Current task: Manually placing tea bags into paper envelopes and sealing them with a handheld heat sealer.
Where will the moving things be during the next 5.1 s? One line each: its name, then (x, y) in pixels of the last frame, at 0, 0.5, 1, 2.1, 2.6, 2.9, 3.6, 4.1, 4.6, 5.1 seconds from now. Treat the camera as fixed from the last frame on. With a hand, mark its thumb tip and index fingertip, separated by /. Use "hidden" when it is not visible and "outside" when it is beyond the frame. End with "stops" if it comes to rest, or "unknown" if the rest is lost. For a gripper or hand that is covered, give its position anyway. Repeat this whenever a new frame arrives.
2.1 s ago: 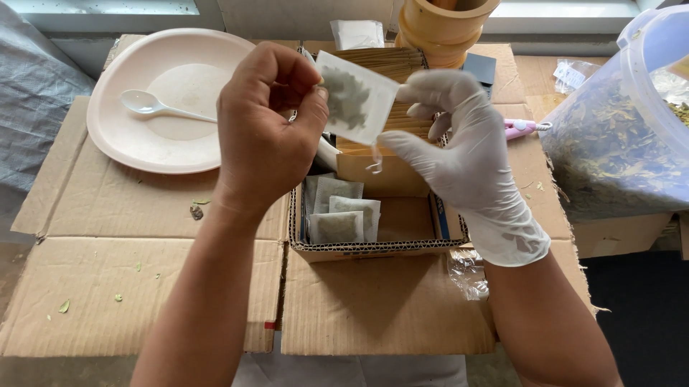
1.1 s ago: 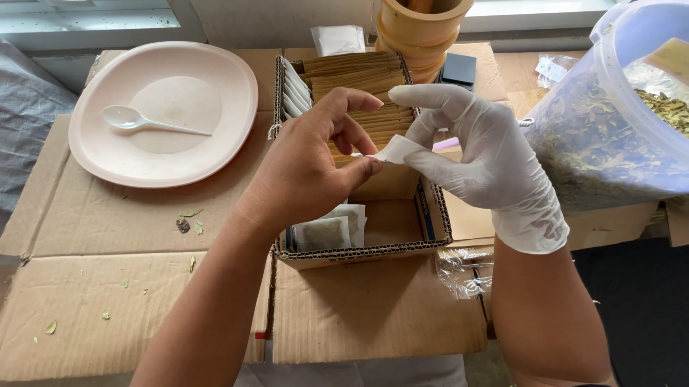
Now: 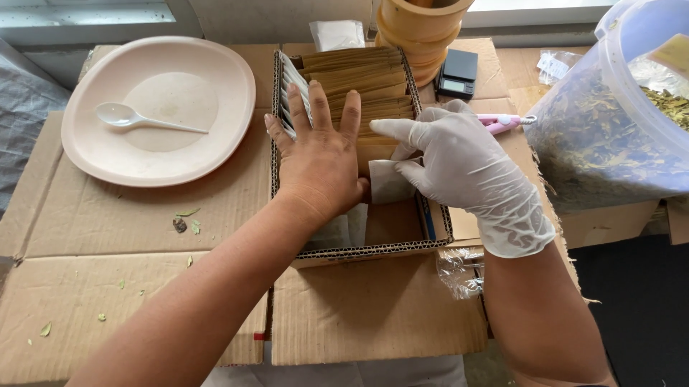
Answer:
white tea bag with string: (390, 181) (389, 184) (386, 177) (378, 180) (398, 186) (406, 195) (401, 191) stops
pink handheld heat sealer: (495, 124) (495, 124) (495, 124) (495, 124) (495, 124) (495, 124) (521, 135) (499, 119) (493, 123) (507, 92)
left hand: (364, 183)/(352, 94) (364, 184)/(351, 98) (343, 183)/(356, 113) (374, 181)/(370, 129) (415, 167)/(413, 125) (434, 165)/(435, 124) (481, 131)/(474, 127) (483, 131)/(471, 127) (485, 137)/(474, 125) (520, 111)/(490, 101)
right hand: (395, 164)/(375, 127) (402, 158)/(373, 129) (396, 162)/(374, 123) (386, 157)/(373, 133) (428, 130)/(418, 119) (442, 128)/(431, 122) (502, 126)/(487, 111) (528, 125)/(504, 110) (525, 126)/(506, 111) (538, 106)/(535, 79)

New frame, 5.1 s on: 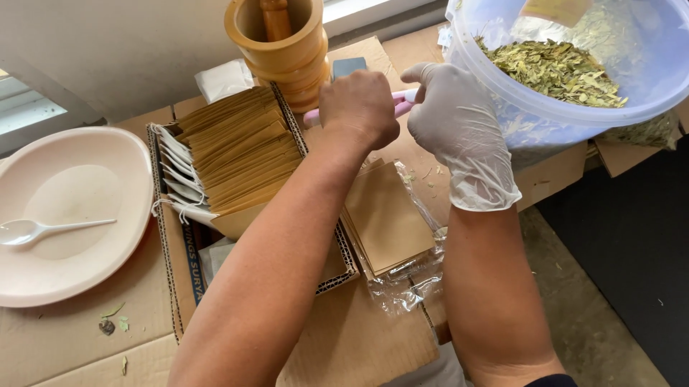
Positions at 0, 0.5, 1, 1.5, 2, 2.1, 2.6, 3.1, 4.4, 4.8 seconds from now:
white tea bag with string: (273, 241) (273, 241) (273, 241) (283, 249) (244, 227) (241, 229) (244, 214) stops
pink handheld heat sealer: (361, 109) (313, 103) (229, 200) (225, 207) (220, 207) (220, 209) (205, 209) (207, 204) stops
left hand: (407, 107)/(378, 104) (354, 117)/(345, 91) (237, 207)/(220, 161) (267, 254)/(263, 254) (227, 214)/(202, 192) (228, 215)/(194, 195) (248, 212)/(220, 187) (236, 203)/(232, 202) stops
right hand: (409, 105)/(404, 76) (353, 131)/(321, 65) (290, 214)/(260, 131) (279, 214)/(251, 145) (274, 197)/(255, 152) (272, 198)/(255, 156) (254, 194)/(249, 155) (257, 194)/(246, 149) (260, 189)/(246, 151) (254, 185)/(245, 154)

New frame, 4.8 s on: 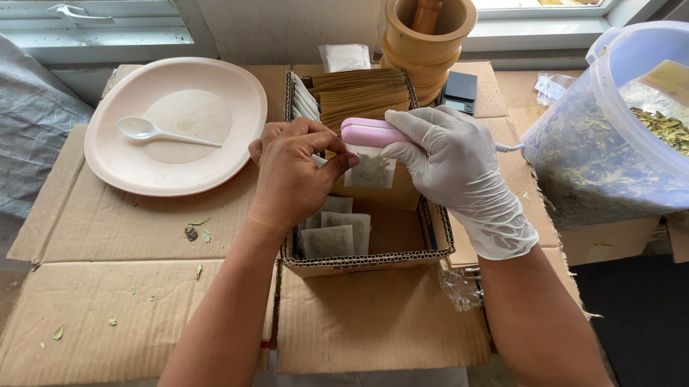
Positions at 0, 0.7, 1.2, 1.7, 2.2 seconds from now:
white tea bag with string: (370, 168) (366, 173) (361, 174) (354, 178) (354, 176)
pink handheld heat sealer: (388, 133) (379, 139) (374, 140) (366, 141) (368, 139)
left hand: (357, 156)/(348, 156) (363, 150)/(355, 121) (358, 150)/(350, 127) (349, 151)/(340, 129) (353, 150)/(344, 125)
right hand: (387, 144)/(389, 115) (378, 148)/(379, 120) (372, 149)/(373, 121) (362, 150)/(364, 124) (365, 147)/(367, 121)

